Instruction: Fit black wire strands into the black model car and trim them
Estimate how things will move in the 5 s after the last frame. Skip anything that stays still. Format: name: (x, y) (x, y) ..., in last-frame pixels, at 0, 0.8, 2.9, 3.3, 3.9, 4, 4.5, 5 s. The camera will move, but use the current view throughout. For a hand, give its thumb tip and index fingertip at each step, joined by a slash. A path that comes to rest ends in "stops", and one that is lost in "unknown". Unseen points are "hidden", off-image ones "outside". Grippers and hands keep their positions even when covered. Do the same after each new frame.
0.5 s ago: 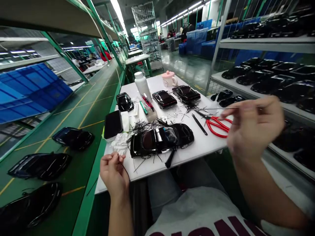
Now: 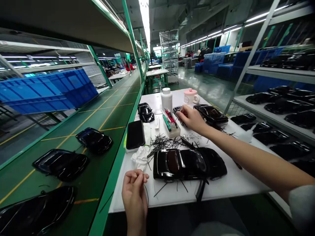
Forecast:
black model car with open doors: (190, 164) (190, 164) (212, 171) (208, 173) (211, 167) (209, 167) (198, 161) (198, 161)
black wire strand: (146, 190) (152, 185) (159, 165) (156, 166) hidden hidden hidden (209, 156)
left hand: (143, 172)/(135, 179) (152, 169)/(140, 175) (164, 150)/(155, 152) (164, 150)/(157, 153) (170, 152)/(165, 153) (170, 152)/(164, 153) (168, 156)/(162, 156) (206, 154)/(198, 154)
right hand: (174, 112)/(181, 117) (239, 169)/(232, 165) unknown

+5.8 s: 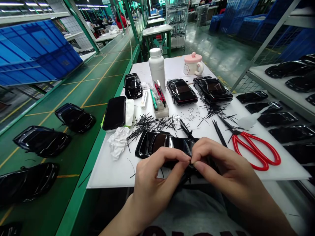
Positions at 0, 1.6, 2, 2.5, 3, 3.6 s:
black wire strand: (190, 161) (188, 177) (185, 173) (182, 173) (182, 173) (187, 167)
translucent glue bottle with needle tip: (247, 121) (250, 120) hidden hidden hidden (228, 163)
left hand: (183, 162)/(187, 163) (187, 164)/(166, 166) (179, 158)/(159, 163) (175, 163)/(164, 189) (176, 167)/(164, 194) (179, 169)/(176, 192)
right hand: (193, 162)/(195, 169) (239, 117)/(240, 117) unknown

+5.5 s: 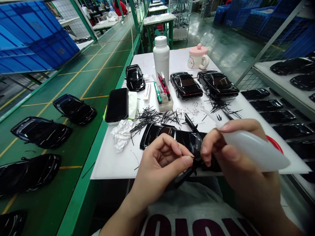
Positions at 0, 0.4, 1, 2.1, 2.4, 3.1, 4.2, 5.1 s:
black wire strand: (195, 159) (187, 156) (185, 158) (195, 163) (197, 167) (187, 163) stops
translucent glue bottle with needle tip: (253, 150) (256, 163) (260, 185) (230, 158) (234, 158) hidden (261, 189) (260, 192)
left hand: (195, 158)/(177, 158) (188, 153)/(168, 154) (184, 154)/(165, 162) (193, 165)/(184, 178) (194, 167)/(181, 180) (183, 161)/(166, 173) (185, 158)/(159, 168) (185, 159)/(159, 171)

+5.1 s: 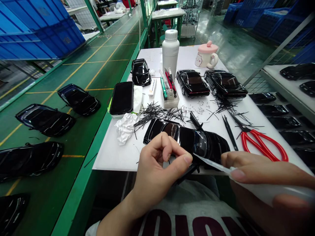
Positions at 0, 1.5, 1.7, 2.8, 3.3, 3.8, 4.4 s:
black wire strand: (192, 156) (192, 156) (192, 155) (190, 153) (190, 154) (192, 162) (203, 171)
left hand: (192, 154)/(165, 163) (190, 154)/(161, 163) (190, 155)/(161, 163) (189, 151)/(162, 158) (190, 154)/(162, 159) (192, 163)/(163, 166) (205, 173)/(171, 170)

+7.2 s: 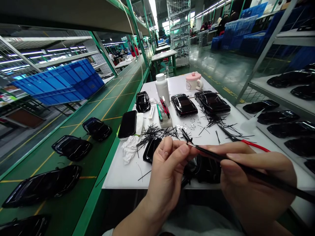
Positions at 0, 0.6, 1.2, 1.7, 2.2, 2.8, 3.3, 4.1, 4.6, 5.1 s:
black tweezers: (249, 170) (235, 181) (195, 185) (190, 176) (186, 179) (185, 179) (186, 179) (184, 181) stops
left hand: (192, 144)/(172, 156) (151, 149)/(140, 158) (153, 160)/(147, 152) (147, 161)/(145, 153) (146, 161)/(146, 153) stops
right hand: (218, 164)/(232, 160) (207, 177)/(215, 176) (188, 173)/(188, 183) (193, 162)/(183, 174) (186, 165)/(180, 175) (185, 168)/(180, 171) (185, 166)/(179, 174) (181, 171)/(181, 170) unknown

